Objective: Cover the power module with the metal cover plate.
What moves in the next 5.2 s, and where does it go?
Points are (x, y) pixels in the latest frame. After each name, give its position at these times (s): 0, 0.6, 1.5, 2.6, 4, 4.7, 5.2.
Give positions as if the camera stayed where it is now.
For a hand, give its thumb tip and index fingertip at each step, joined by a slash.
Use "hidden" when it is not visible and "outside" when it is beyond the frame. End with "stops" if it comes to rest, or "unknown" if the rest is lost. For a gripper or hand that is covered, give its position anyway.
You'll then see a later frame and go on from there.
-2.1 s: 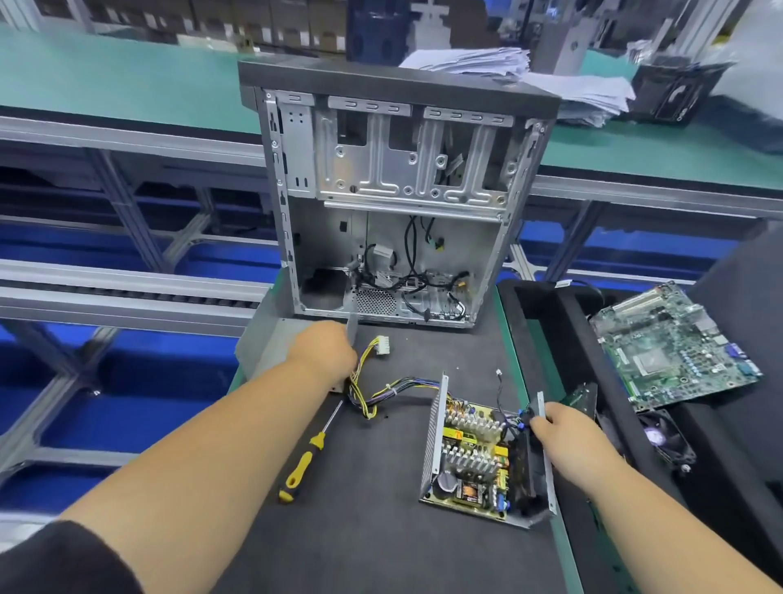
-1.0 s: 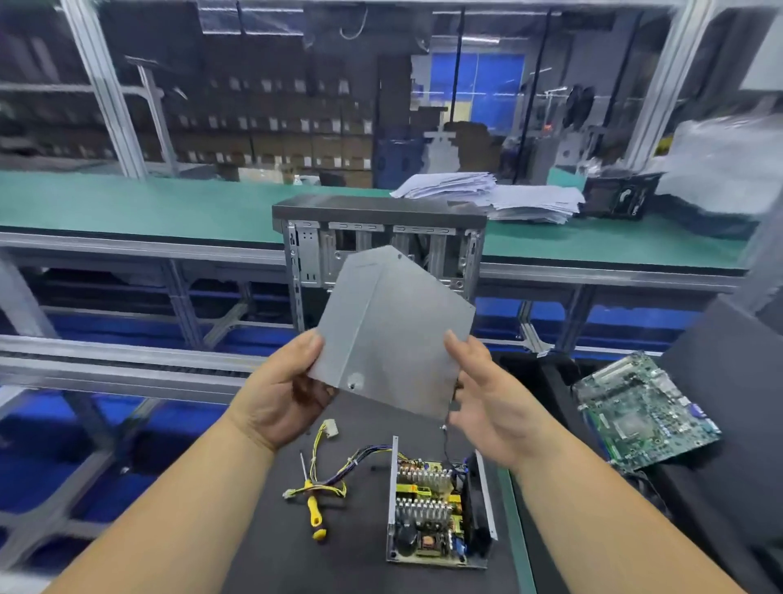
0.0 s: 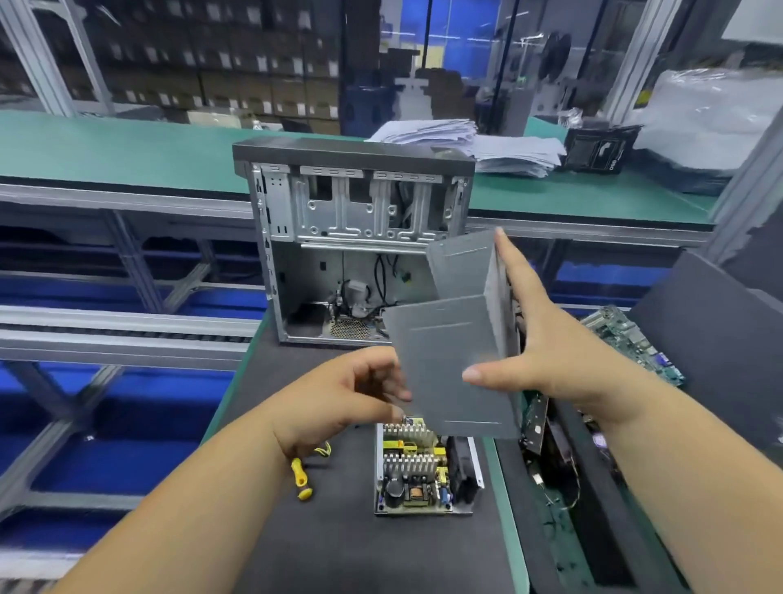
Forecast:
grey metal cover plate: (459, 343) (453, 394) (302, 344) (339, 340) stops
open power supply module with cables: (425, 469) (425, 469) (425, 469) (427, 460) (365, 457) (362, 470) (359, 464)
left hand: (400, 416)/(421, 378) (328, 407)/(340, 398) (282, 361)/(298, 352) (352, 399)/(343, 379) (403, 504)/(401, 485) (376, 431)/(372, 438) (357, 434)/(366, 428)
right hand: (461, 380)/(500, 228) (451, 452)/(424, 327) (419, 343)/(434, 323) (457, 399)/(462, 412) (427, 449)/(426, 443) (427, 483)/(418, 483) (399, 490)/(401, 480)

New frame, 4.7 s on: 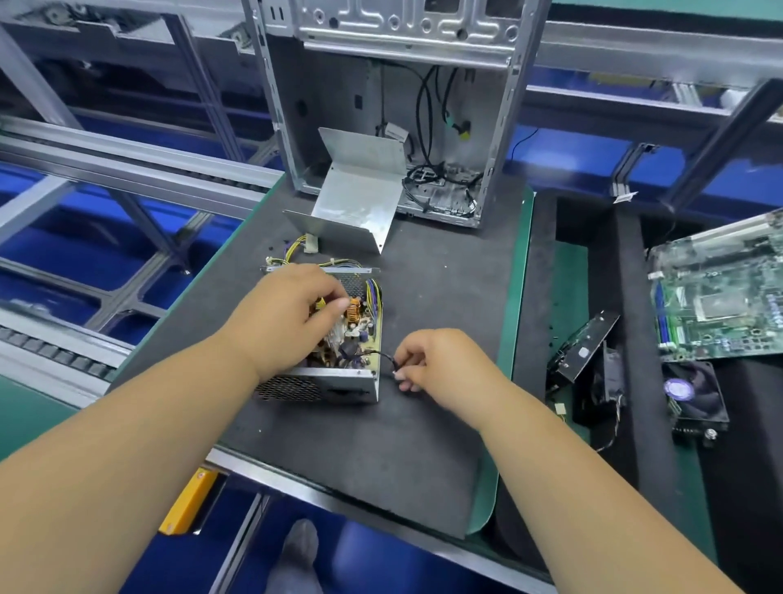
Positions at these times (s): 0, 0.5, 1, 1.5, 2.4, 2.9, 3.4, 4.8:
open power supply module with cables: (325, 337) (324, 328) (322, 329) (320, 330) (320, 334) (323, 332) (319, 331) (347, 335)
left hand: (344, 297)/(342, 305) (329, 297)/(341, 293) (316, 295)/(334, 291) (311, 296)/(335, 293) (311, 293)/(332, 293) (312, 293)/(332, 294) (311, 280)/(307, 260) (295, 310)/(283, 308)
right hand: (404, 372)/(395, 369) (371, 370)/(371, 359) (367, 373)/(366, 368) (375, 375)/(371, 373) (375, 378)/(368, 364) (370, 380)/(373, 374) (394, 358)/(386, 340) (422, 292)/(435, 282)

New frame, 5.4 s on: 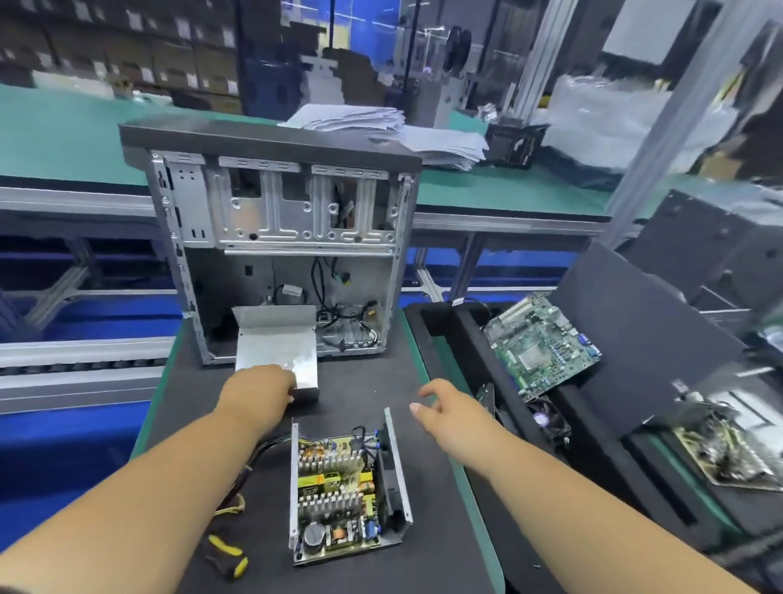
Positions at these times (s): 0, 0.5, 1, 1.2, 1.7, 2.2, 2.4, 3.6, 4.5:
grey metal cover plate: (278, 352) (251, 339) (357, 327) (409, 346) (445, 348) (430, 321) (392, 386) (350, 461) (364, 463)
left hand: (285, 390)/(290, 383) (214, 314)/(233, 311) (300, 318)/(322, 309) (370, 325)/(397, 323) (450, 319)/(456, 321) (298, 333)/(337, 328) (244, 357)/(279, 362) (299, 445)/(300, 424) (297, 446)/(293, 430)
right hand: (413, 402)/(416, 394) (403, 379)/(400, 375) (447, 346)/(439, 330) (492, 350)/(477, 294) (512, 370)/(474, 311) (463, 315)/(422, 322) (387, 458)/(378, 304) (373, 516)/(291, 399) (387, 518)/(308, 401)

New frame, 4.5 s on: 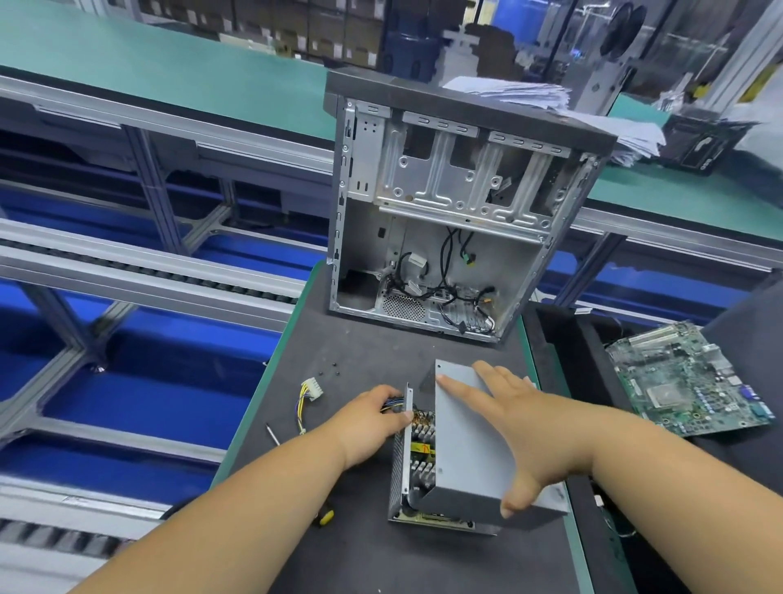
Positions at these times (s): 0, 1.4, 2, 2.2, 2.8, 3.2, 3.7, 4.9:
grey metal cover plate: (483, 447) (469, 440) (472, 451) (467, 452) (467, 450) (488, 369) (497, 317) (520, 401)
left hand: (411, 410)/(405, 393) (408, 407)/(401, 395) (418, 453)/(413, 397) (413, 449)/(405, 395) (411, 385)/(410, 404) (351, 332)/(391, 350) (448, 302)/(481, 313) (442, 302)/(465, 330)
right hand: (503, 510)/(442, 370) (495, 494)/(424, 363) (496, 497)/(423, 370) (489, 504)/(422, 373) (483, 507)/(416, 376) (501, 417)/(502, 265) (544, 308)/(522, 304) (550, 492)/(501, 332)

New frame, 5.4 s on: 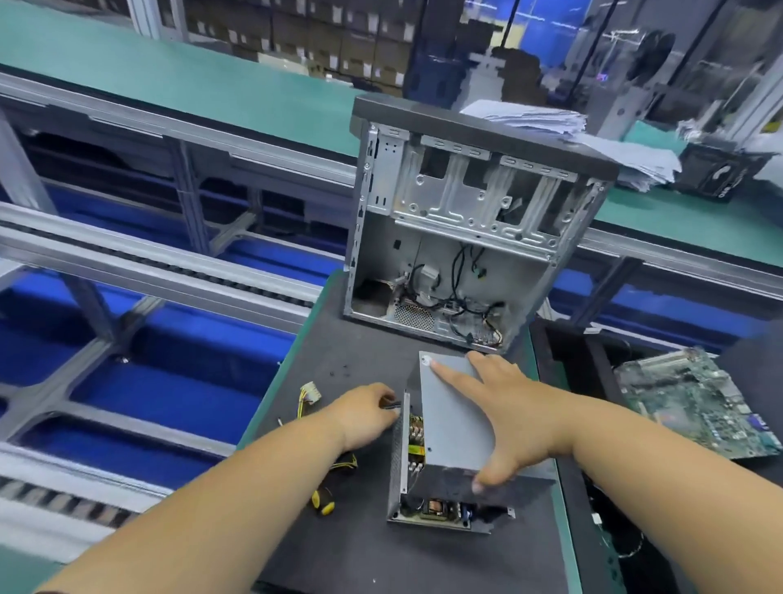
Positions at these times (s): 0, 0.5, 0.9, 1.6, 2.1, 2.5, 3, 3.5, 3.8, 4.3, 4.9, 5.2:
left hand: (397, 408)/(391, 395) (414, 412)/(400, 402) (414, 419)/(399, 400) (412, 417)/(400, 389) (411, 417)/(397, 386) (414, 472)/(401, 384) (419, 455)/(408, 387) (414, 448)/(410, 392) (410, 447)/(409, 393) (409, 447)/(413, 395) (411, 447)/(418, 396) (402, 423)/(400, 393)
right hand: (476, 491)/(435, 357) (476, 501)/(435, 359) (476, 499)/(432, 358) (469, 504)/(430, 368) (471, 498)/(428, 364) (481, 500)/(425, 370) (484, 494)/(434, 357) (475, 498)/(433, 362) stops

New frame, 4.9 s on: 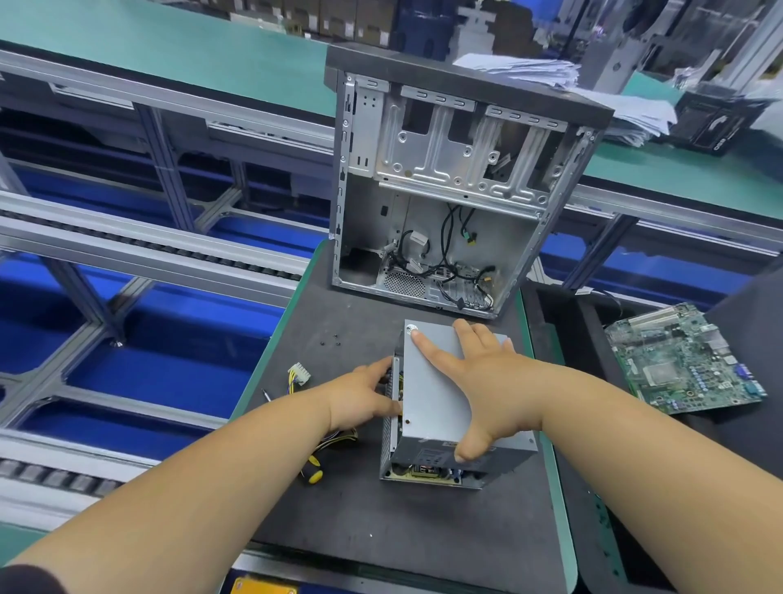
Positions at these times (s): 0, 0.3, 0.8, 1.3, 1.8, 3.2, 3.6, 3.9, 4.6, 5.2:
grey metal cover plate: (455, 398) (456, 395) (450, 401) (444, 398) (440, 395) (449, 396) (447, 392) (450, 394) (449, 405) (437, 419)
left hand: (403, 409)/(409, 360) (394, 386)/(391, 359) (414, 377)/(420, 376) (411, 372)/(413, 374) (414, 370)/(413, 374) (424, 375)/(425, 384) (431, 368)/(427, 382) (435, 367)/(429, 383) (431, 384)/(395, 358) (428, 364)/(413, 313)
right hand: (460, 456)/(415, 325) (462, 453)/(417, 326) (446, 365)/(461, 302) (490, 357)/(506, 398) (494, 358)/(491, 371) (474, 382)/(464, 400) (467, 377)/(460, 400) (471, 372)/(471, 402) (473, 387)/(487, 405) (437, 364)/(444, 329)

